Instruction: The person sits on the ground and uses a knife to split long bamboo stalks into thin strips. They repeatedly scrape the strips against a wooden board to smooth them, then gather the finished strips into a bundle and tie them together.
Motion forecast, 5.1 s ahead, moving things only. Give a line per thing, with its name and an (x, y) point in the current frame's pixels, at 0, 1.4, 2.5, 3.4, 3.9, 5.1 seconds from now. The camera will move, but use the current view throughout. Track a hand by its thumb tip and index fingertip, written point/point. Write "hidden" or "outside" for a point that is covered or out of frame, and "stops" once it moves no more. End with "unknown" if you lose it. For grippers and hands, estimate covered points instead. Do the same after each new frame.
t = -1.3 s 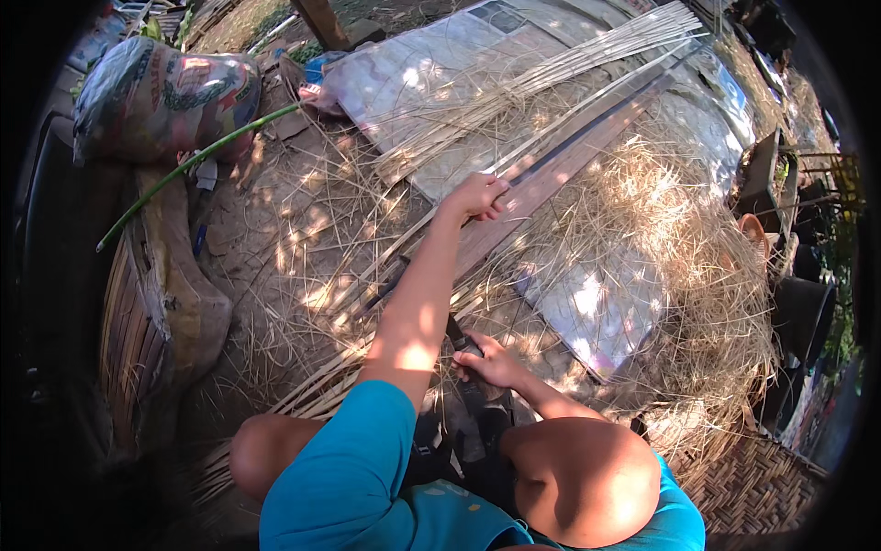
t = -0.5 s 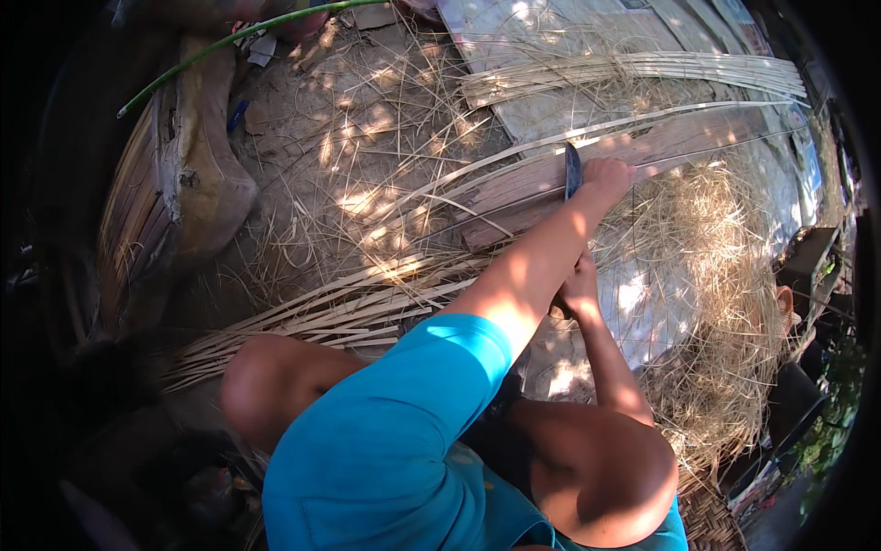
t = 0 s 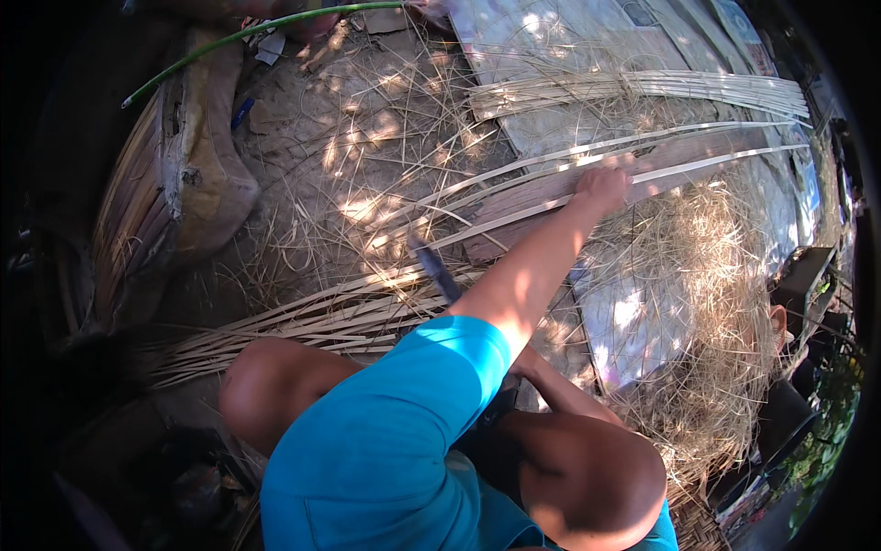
knife with dark handle: (445, 280) (611, 217) (696, 247) (705, 238) (531, 236) (631, 219)
thin bamboo strip: (636, 179) (634, 197) (631, 194) (604, 189) (590, 199) (577, 214)
left hand: (632, 182)/(618, 183) (431, 254)/(422, 270) (411, 262)/(403, 263) (365, 277)/(355, 286) (364, 268)/(358, 289) (343, 282)/(335, 284)
right hand: (491, 325)/(496, 293) (604, 250)/(616, 237) (677, 258)/(679, 262) (694, 252)/(694, 255) (563, 264)/(570, 250) (621, 249)/(628, 249)

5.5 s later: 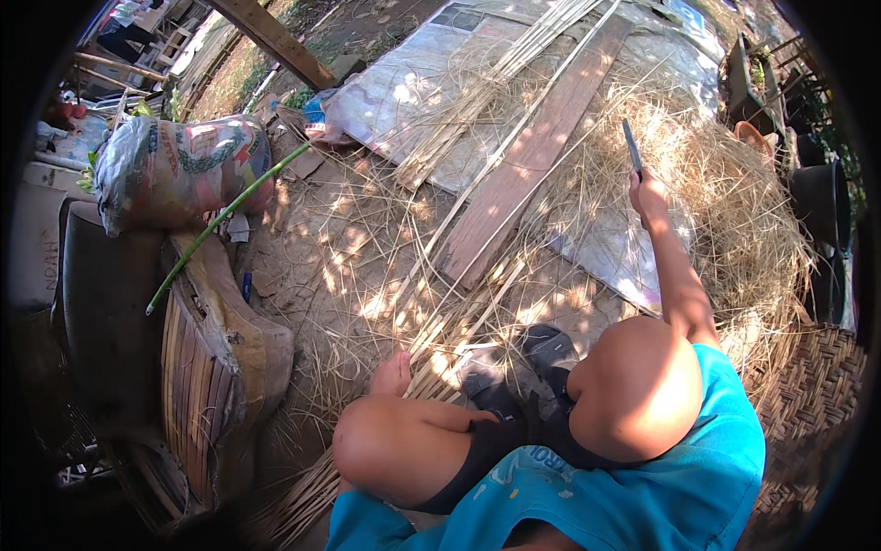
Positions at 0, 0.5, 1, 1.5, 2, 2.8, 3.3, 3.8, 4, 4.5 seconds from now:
knife with dark handle: (633, 153) (488, 245) (458, 323) (461, 306) (529, 197) (537, 181) (512, 214) (489, 237) (513, 206) (491, 234)
thin bamboo strip: (518, 209) (504, 190) (486, 218) (479, 226) (488, 229) (488, 230) (476, 237) (468, 258) (467, 265) (448, 288)
left hand: (406, 353)/(402, 362) (408, 347)/(408, 358) (429, 343)/(420, 350) (391, 375)/(396, 395) (415, 334)/(415, 351) (425, 335)/(416, 336) (431, 333)/(426, 328) (432, 334)/(426, 342) (426, 339)/(417, 344) (394, 359)/(399, 382)
right hand: (626, 169)/(632, 169) (516, 265)/(514, 248) (495, 330)/(488, 310) (516, 263)/(516, 246) (547, 219)/(548, 204) (556, 207)/(563, 201) (534, 237)/(535, 222) (514, 260)/(516, 247) (538, 232)/(540, 219) (525, 255)/(521, 235)

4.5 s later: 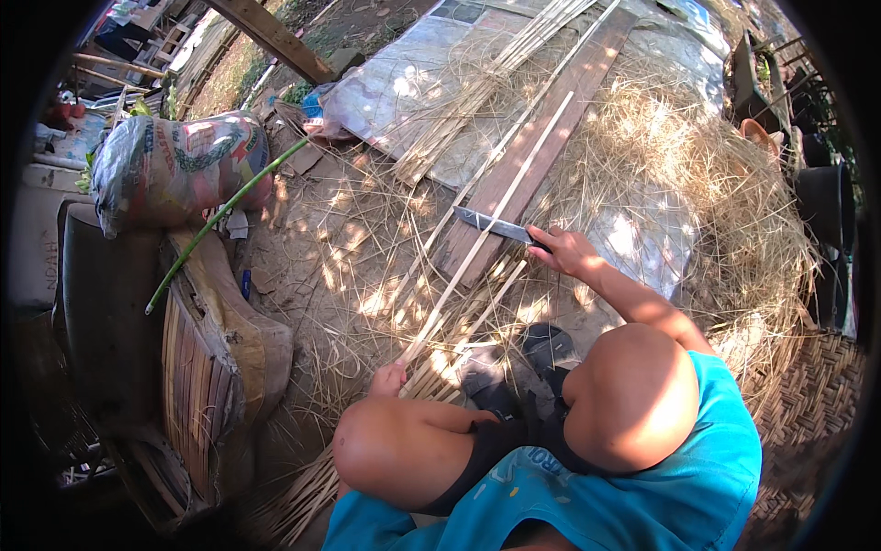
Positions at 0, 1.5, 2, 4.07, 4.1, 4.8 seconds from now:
knife with dark handle: (500, 227) (555, 176) (583, 156) (556, 204) (550, 202) (465, 278)
thin bamboo strip: (454, 280) (448, 301) (449, 298) hidden hidden hidden
thin bamboo strip: (493, 157) (493, 157) (493, 157) (549, 80) (540, 79) (530, 141)
left hand: (398, 351)/(402, 374) (438, 325)/(434, 327) (427, 336)/(428, 342) (457, 199)/(448, 191) (453, 197)/(441, 189) (521, 166)/(515, 174)
right hand: (533, 250)/(530, 229) (572, 205)/(580, 196) (592, 186)/(598, 183) (565, 236)/(570, 222) (563, 237)/(567, 221) (511, 329)/(506, 334)

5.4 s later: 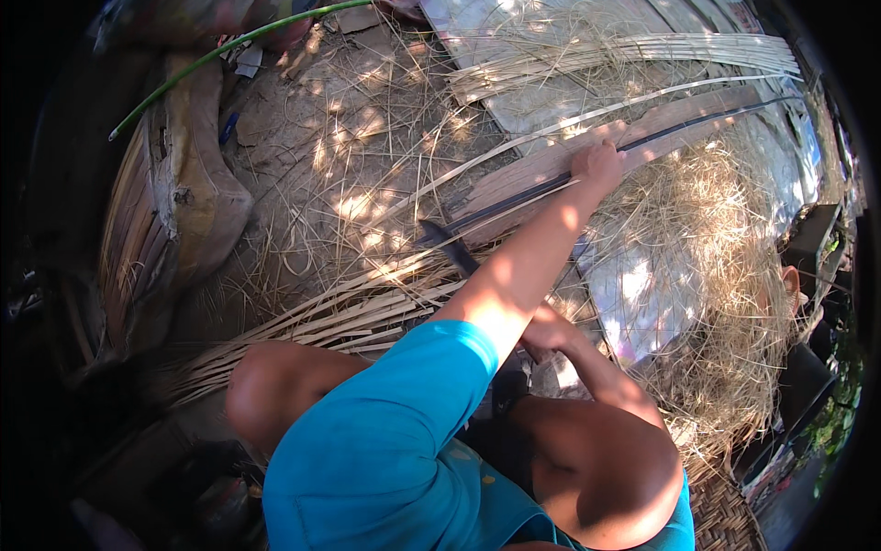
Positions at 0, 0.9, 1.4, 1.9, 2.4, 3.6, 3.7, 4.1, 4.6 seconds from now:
knife with dark handle: (460, 258) (535, 227) (578, 182) (646, 186) (678, 194) (596, 185) (666, 179) (589, 182) (515, 205)
thin bamboo strip: (626, 146) (592, 148) (621, 147) (626, 160) (615, 173) (587, 176) (609, 181) (587, 179) (612, 178)
left hand: (623, 156)/(608, 152) (586, 159)/(570, 149) (435, 242)/(428, 255) (389, 254)/(382, 260) (389, 267)/(377, 260) (381, 278)/(367, 279) (386, 272)/(375, 279) (348, 277)/(343, 291) (378, 260)/(373, 264)
right hand: (509, 297)/(507, 290) (529, 251)/(527, 256) (577, 232)/(588, 216) (639, 217)/(645, 218) (667, 215)/(671, 220) (597, 223)/(605, 214) (649, 209)/(656, 210) (585, 225)/(593, 213) (610, 204)/(617, 197)

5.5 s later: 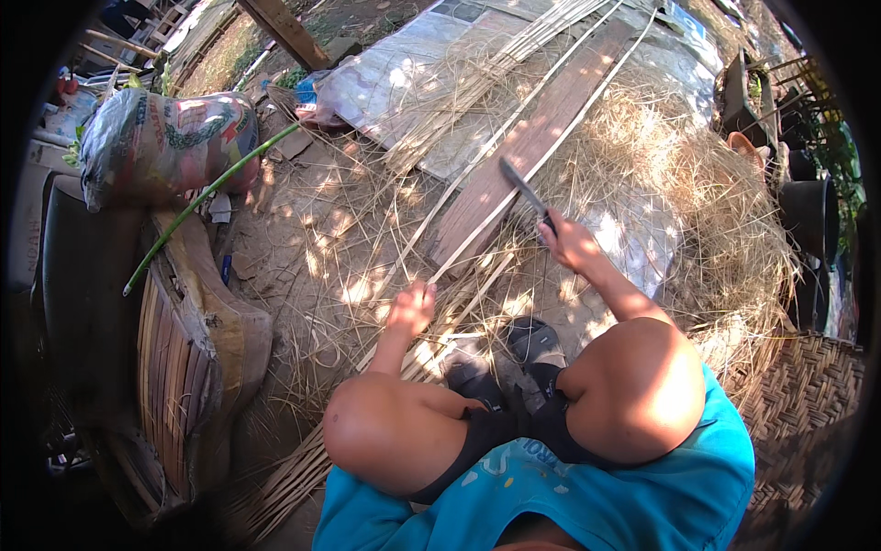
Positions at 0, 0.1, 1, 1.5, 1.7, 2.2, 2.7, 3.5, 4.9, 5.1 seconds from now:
knife with dark handle: (529, 194) (456, 292) (500, 206) (474, 237) (541, 169) (578, 156) (551, 164) (578, 147) (471, 253) (562, 158)
thin bamboo strip: (540, 165) (535, 169) (506, 176) (499, 180) (493, 203) (502, 198) (493, 198) (492, 214) (474, 227) (484, 227)
left hand: (428, 289)/(420, 292) (426, 292)/(416, 297) (408, 334)/(401, 338) (383, 336)/(380, 352) (368, 352)/(366, 366) (392, 336)/(385, 346) (410, 314)/(411, 323) (395, 347)/(384, 355) (427, 302)/(420, 304) (408, 326)/(402, 329)
right hand: (543, 228)/(550, 221) (503, 291)/(500, 269) (524, 235)/(527, 224) (504, 262)/(503, 250) (557, 197)/(562, 187) (586, 180)/(590, 180) (567, 192)/(571, 188) (587, 175)/(591, 171) (503, 280)/(501, 260) (575, 185)/(581, 180)

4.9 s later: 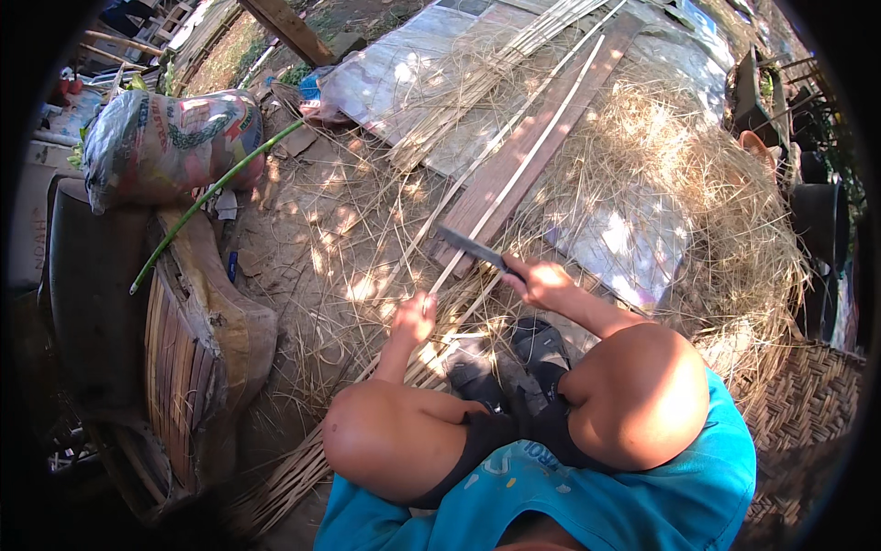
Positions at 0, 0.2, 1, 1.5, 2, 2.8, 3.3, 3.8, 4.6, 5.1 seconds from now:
knife with dark handle: (478, 251) (573, 153) (481, 240) (484, 216) (469, 258) (597, 137) (586, 151) (492, 208) (587, 150) (494, 220)
thin bamboo strip: (482, 223) (492, 223) (466, 238) (459, 233) (452, 260) (414, 310) (442, 286) (428, 285) (418, 292) (422, 289)
left hand: (432, 299)/(425, 301) (413, 323)/(408, 325) (418, 321)/(414, 327) (411, 309)/(411, 323) (417, 304)/(418, 320) (377, 356)/(377, 370) (420, 321)/(416, 321) (412, 318)/(410, 314) (412, 303)/(408, 308) (417, 300)/(413, 313)
right hand: (509, 279)/(508, 258) (586, 182)/(592, 176) (509, 269)/(507, 244) (514, 243)/(514, 230) (509, 275)/(505, 255) (598, 169)/(603, 163) (593, 178)/(598, 178) (519, 236)/(520, 218) (595, 180)/(599, 177) (530, 232)/(532, 215)

